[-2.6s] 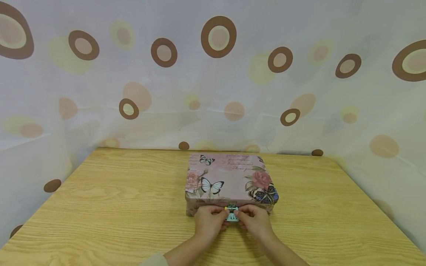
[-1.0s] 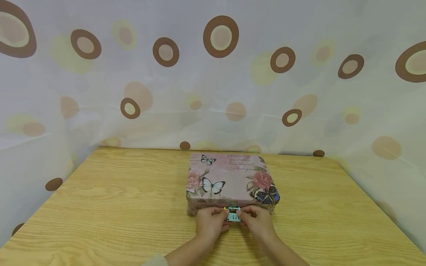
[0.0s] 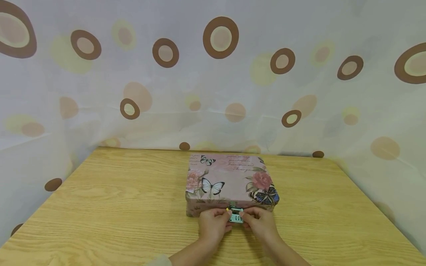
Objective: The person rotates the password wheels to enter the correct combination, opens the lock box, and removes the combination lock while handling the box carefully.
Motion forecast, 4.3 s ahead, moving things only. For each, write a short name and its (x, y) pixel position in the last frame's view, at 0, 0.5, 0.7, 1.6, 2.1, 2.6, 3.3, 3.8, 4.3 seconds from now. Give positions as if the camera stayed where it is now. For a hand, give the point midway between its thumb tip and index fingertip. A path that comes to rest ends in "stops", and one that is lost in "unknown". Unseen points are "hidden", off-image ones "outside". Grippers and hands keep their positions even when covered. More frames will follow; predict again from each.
light blue and yellow combination padlock: (236, 216) (236, 216) (237, 216) (241, 223) (256, 228) (270, 229) (287, 224) (292, 217) (290, 207)
left hand: (235, 209) (235, 209) (235, 209) (241, 215) (255, 221) (269, 222) (285, 220) (291, 220) (294, 214)
right hand: (245, 210) (245, 210) (245, 210) (250, 216) (264, 221) (278, 221) (294, 218) (300, 212) (298, 204)

